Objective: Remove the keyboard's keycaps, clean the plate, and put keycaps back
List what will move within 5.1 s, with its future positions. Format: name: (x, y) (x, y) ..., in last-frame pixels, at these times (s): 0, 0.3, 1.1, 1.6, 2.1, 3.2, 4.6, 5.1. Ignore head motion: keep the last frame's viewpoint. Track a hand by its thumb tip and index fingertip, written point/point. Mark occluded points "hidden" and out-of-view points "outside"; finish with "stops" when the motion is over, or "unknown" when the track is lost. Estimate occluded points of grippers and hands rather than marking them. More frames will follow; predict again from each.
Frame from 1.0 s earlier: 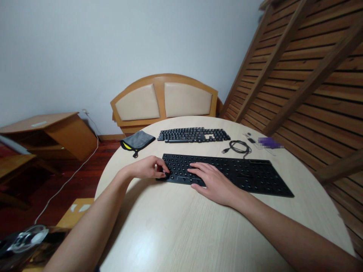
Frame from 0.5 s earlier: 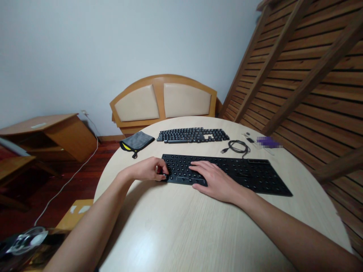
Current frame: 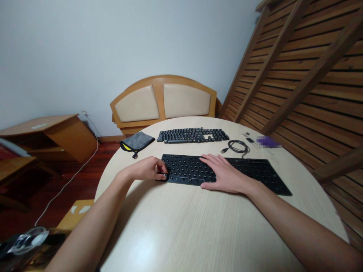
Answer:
small black keycap: (166, 142) (166, 142) (166, 142) (166, 142) (166, 142) (172, 158) (172, 175) (172, 176)
left hand: (164, 179)/(166, 177) (164, 178)/(166, 177) (166, 178)/(166, 177) (165, 179)/(165, 178) (165, 147)/(164, 143) (170, 158)/(173, 157) (170, 178)/(172, 177) (170, 179)/(171, 177)

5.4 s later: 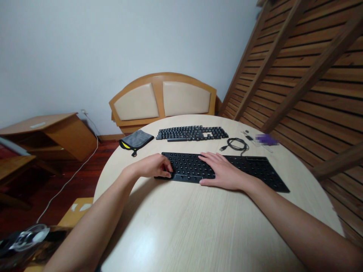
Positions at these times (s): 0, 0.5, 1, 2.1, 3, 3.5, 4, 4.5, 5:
black spacebar keycap: (178, 140) (178, 140) (178, 140) (178, 140) (175, 139) (180, 145) (186, 169) (187, 171) (187, 175)
left hand: (170, 177)/(172, 175) (170, 177)/(171, 175) (171, 177)/(172, 175) (172, 178)/(173, 172) (178, 186)/(184, 159) (178, 184)/(183, 159) (186, 173)/(187, 166) (184, 172)/(184, 173) (183, 176)/(183, 176)
right hand: (200, 183)/(197, 158) (200, 183)/(197, 157) (200, 183)/(198, 158) (201, 179)/(198, 158) (180, 142)/(180, 141) (190, 148)/(187, 146) (201, 169)/(195, 167) (199, 174)/(193, 172) (198, 177)/(193, 175)

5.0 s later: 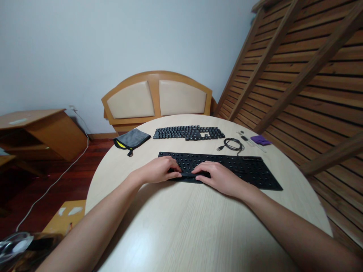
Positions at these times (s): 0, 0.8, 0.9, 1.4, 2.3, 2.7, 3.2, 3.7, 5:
left hand: (182, 176)/(181, 176) (179, 177)/(179, 175) (178, 178)/(179, 174) (178, 177)/(178, 174) (178, 180)/(177, 175) (178, 180)/(177, 176) (178, 179)/(176, 176) (178, 179)/(176, 176) (189, 181)/(188, 159)
right hand: (197, 177)/(192, 175) (198, 179)/(192, 176) (198, 179)/(192, 176) (198, 179)/(191, 177) (198, 180)/(193, 178) (196, 179)/(194, 179) (196, 179)/(193, 179) (196, 180)/(193, 180) (194, 149)/(192, 144)

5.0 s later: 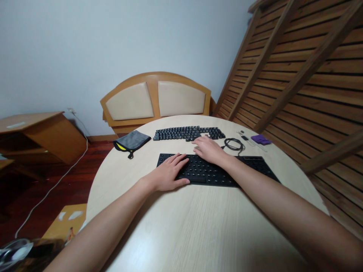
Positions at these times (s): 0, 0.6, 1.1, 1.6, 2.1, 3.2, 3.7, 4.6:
small black keycap: (188, 140) (186, 141) (184, 141) (202, 162) (208, 176) stops
right hand: (194, 150)/(192, 145) (186, 142)/(185, 141) (185, 143)/(183, 144) (204, 165)/(200, 162) (209, 179)/(205, 176) (209, 179)/(207, 179) (209, 180)/(208, 180) (210, 180)/(209, 182)

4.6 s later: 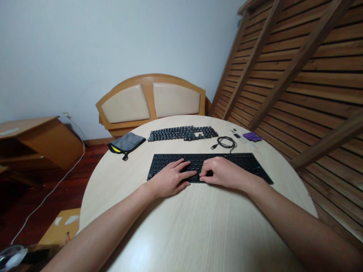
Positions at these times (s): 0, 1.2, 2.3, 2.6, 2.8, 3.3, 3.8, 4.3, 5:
small black keycap: hidden hidden (197, 154) (202, 169) (202, 176) (202, 178) stops
left hand: (189, 184)/(196, 173) (190, 192)/(193, 170) (190, 188)/(194, 171) stops
right hand: (202, 177)/(201, 179) (193, 150)/(191, 148) (198, 156)/(196, 155) (205, 172)/(200, 169) (204, 177)/(200, 175) (203, 179)/(200, 177) (203, 180)/(200, 178) (203, 181)/(201, 179) (204, 181)/(201, 181)

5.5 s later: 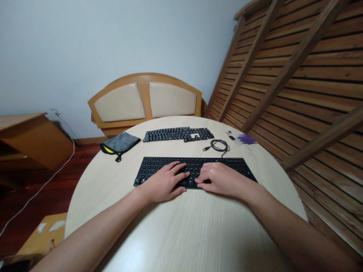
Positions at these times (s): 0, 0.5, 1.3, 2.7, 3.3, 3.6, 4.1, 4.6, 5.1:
small black keycap: hidden hidden (186, 140) (205, 179) (204, 182) stops
left hand: (185, 190)/(190, 175) (185, 190)/(190, 174) (185, 189)/(190, 174) (192, 194)/(201, 182) (192, 194)/(201, 182) (192, 194)/(201, 182) (195, 193)/(205, 184) stops
right hand: (199, 184)/(198, 188) (201, 184)/(200, 189) (192, 145)/(189, 141) (207, 180)/(201, 178) (207, 183)/(201, 182) (207, 184)/(203, 183) (207, 184)/(204, 184) (204, 178)/(203, 180) (193, 144)/(190, 140)

